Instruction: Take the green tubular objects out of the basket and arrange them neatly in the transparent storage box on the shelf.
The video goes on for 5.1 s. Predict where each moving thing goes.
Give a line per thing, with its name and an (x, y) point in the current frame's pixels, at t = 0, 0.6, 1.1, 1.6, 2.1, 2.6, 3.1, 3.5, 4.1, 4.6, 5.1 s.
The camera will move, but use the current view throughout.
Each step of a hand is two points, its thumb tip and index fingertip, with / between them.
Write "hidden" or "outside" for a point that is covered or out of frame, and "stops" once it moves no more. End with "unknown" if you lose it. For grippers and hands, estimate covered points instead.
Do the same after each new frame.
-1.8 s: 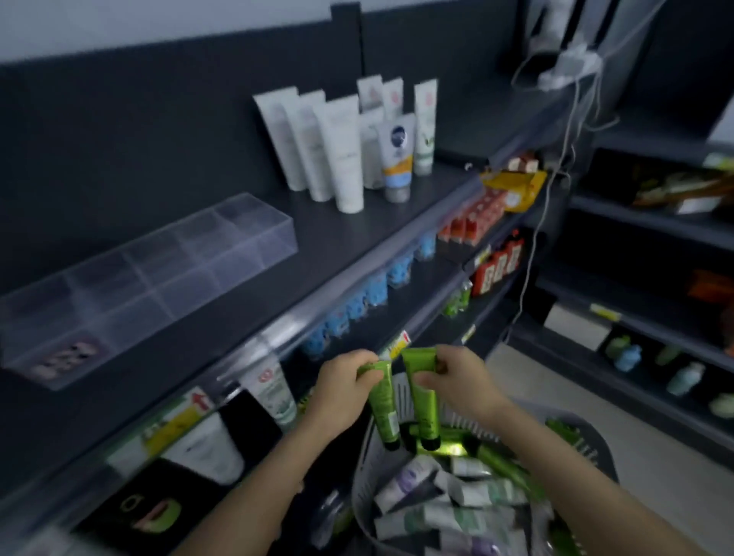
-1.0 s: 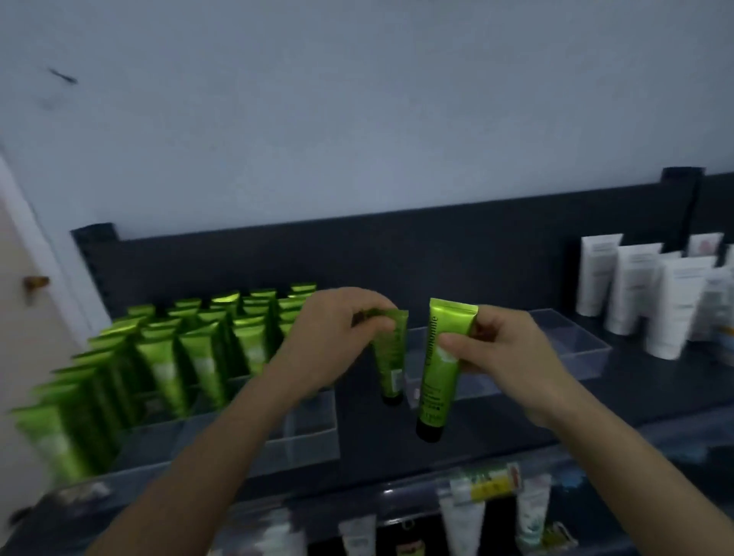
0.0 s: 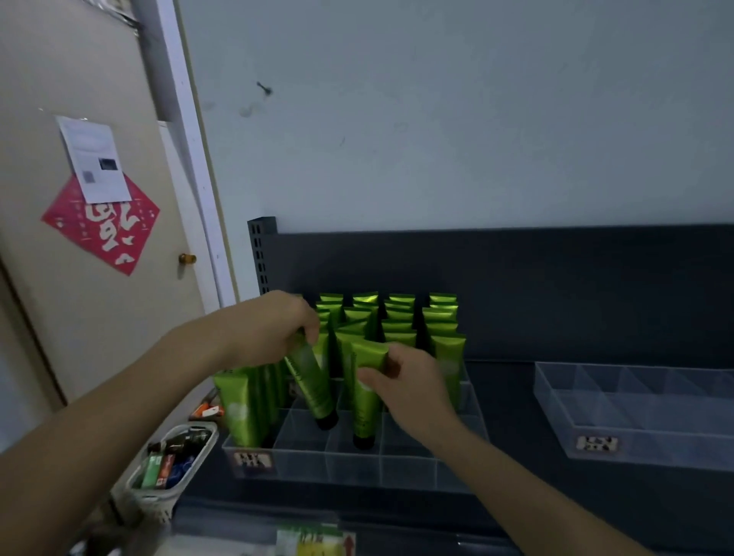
green tube with black cap: (311, 382) (302, 405) (292, 375) stops
green tube with black cap: (367, 392) (357, 399) (418, 412) stops
green tube with black cap: outside outside outside outside outside outside outside outside outside outside (519, 377)
green tube with black cap: hidden hidden hidden hidden hidden hidden hidden hidden outside outside (575, 397)
left hand: (300, 336)/(322, 337) (297, 367)/(328, 360) (401, 395)/(416, 334) outside outside outside outside outside outside outside (524, 363)/(517, 338)
right hand: (357, 367)/(374, 376) (348, 387)/(364, 389) (420, 396)/(439, 347) outside unknown

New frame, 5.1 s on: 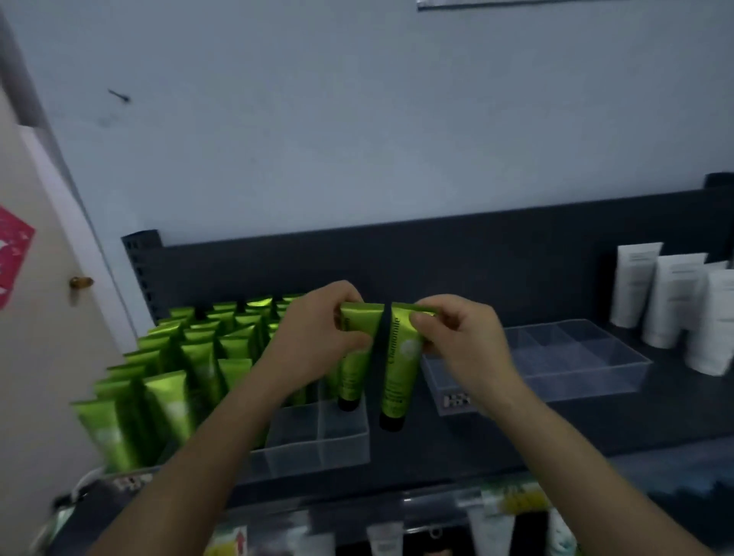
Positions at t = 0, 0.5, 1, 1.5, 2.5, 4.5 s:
green tube with black cap: (357, 355) (282, 357) (278, 374) (284, 380) stops
green tube with black cap: (401, 365) (328, 349) (324, 370) stops
left hand: (370, 343)/(360, 322) (303, 340)/(291, 322) (287, 347)/(281, 337) (313, 346)/(304, 313) outside outside
right hand: (414, 314)/(407, 318) (344, 316)/(336, 311) (332, 341)/(328, 334) (347, 349)/(350, 329) outside outside

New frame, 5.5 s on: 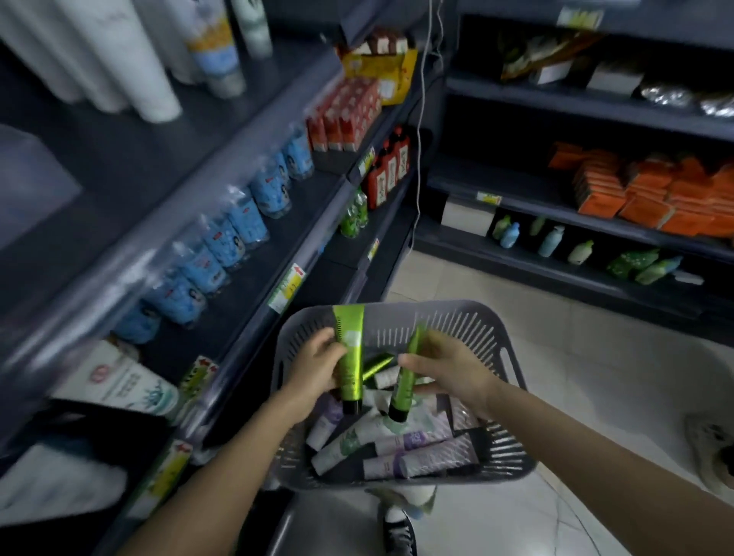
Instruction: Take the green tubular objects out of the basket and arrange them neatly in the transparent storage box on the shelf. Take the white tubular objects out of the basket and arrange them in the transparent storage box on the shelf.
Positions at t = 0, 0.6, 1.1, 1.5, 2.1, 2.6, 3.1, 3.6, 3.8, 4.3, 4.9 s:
green tube with black cap: (350, 357) outside hidden hidden hidden hidden hidden hidden hidden hidden hidden
green tube with black cap: (406, 376) outside hidden hidden hidden hidden hidden hidden hidden hidden hidden
green tube with black cap: (377, 366) (377, 366) (377, 366) (377, 366) (377, 366) (377, 366) (377, 366) (377, 366) (377, 366) (378, 368) (362, 368)
left hand: (347, 348)/(356, 343) outside unknown
right hand: (398, 357)/(400, 348) outside/(47, 256) unknown

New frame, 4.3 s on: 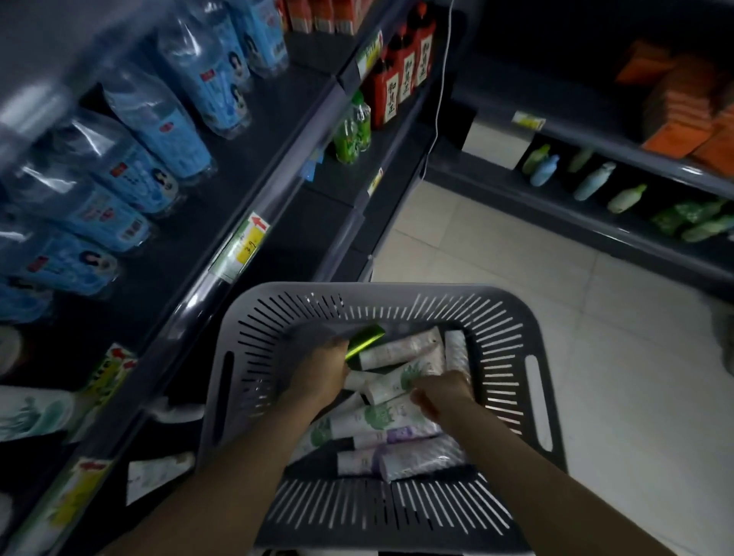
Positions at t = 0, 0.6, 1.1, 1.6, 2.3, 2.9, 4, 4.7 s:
green tube with black cap: (362, 343) (342, 343) (314, 315) hidden hidden hidden hidden hidden
white tube with green leaf print: (404, 377) (396, 366) (368, 336) hidden hidden hidden hidden hidden
left hand: (346, 360)/(348, 343) (338, 364)/(323, 363) (299, 373)/(288, 345) unknown
right hand: (413, 394)/(417, 399) (380, 361)/(386, 366) (344, 356)/(353, 353) unknown

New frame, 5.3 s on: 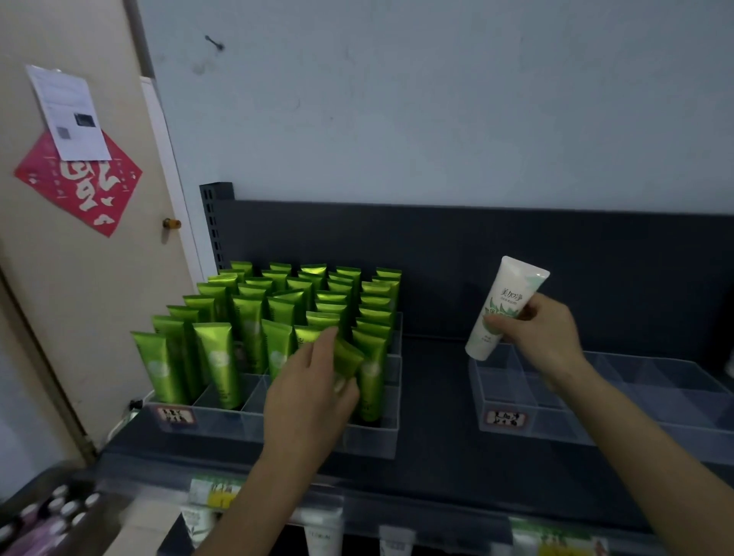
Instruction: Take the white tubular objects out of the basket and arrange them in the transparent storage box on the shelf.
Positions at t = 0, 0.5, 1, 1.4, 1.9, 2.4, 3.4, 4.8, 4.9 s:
green tube with black cap: (346, 362) (314, 370) (304, 381) (304, 381) (304, 381) (304, 381) hidden hidden hidden
white tube with green leaf print: (503, 307) (491, 313) (498, 318) (524, 312) (492, 333) (508, 335) stops
left hand: (353, 377)/(331, 325) (330, 382)/(290, 334) (398, 369)/(371, 319) (479, 407)/(472, 373) (477, 416)/(475, 382) (664, 511)/(660, 473) outside outside outside
right hand: (486, 320)/(494, 304) (473, 327)/(481, 311) (480, 330)/(488, 315) (508, 323)/(517, 304) (482, 345)/(492, 325) (676, 439)/(685, 416) outside outside outside

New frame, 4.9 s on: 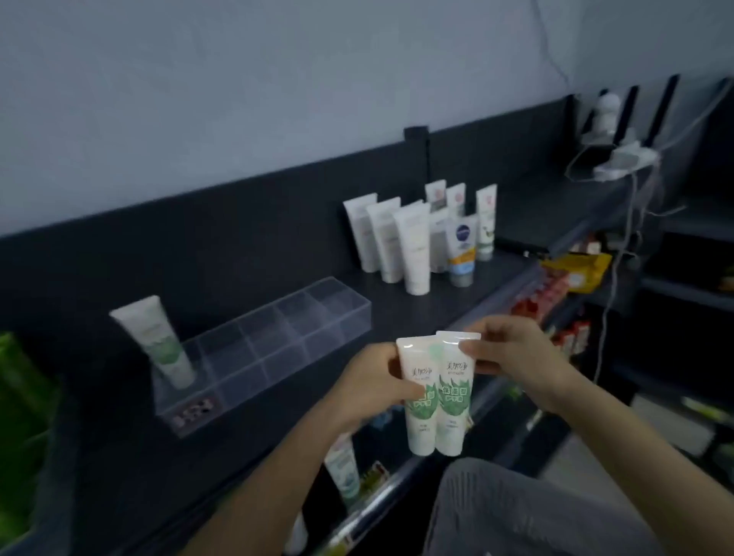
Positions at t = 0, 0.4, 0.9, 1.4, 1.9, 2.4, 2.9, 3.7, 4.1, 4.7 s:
white tube with green leaf print: (421, 394) (61, 259) (125, 275) (138, 297) (152, 325) stops
white tube with green leaf print: (454, 392) (299, 285) (247, 289) (253, 306) stops
white tube with green leaf print: outside outside outside outside outside outside outside outside (529, 472) (377, 288)
white tube with purple print: outside outside outside outside outside outside outside outside (466, 476) (334, 292)
left hand: (419, 395)/(429, 371) (254, 275)/(258, 230) (206, 289)/(197, 268) (198, 303)/(181, 293) (245, 304)/(239, 268) (493, 499)/(488, 478) outside outside/(490, 544) (498, 475)/(486, 454) (347, 288)/(315, 278)
right hand: (463, 347)/(460, 344) (302, 241)/(299, 238) (244, 256)/(240, 256) (250, 275)/(245, 268) (320, 284)/(317, 266) (541, 500)/(543, 505) outside outside (530, 434)/(535, 443) (385, 248)/(387, 252)

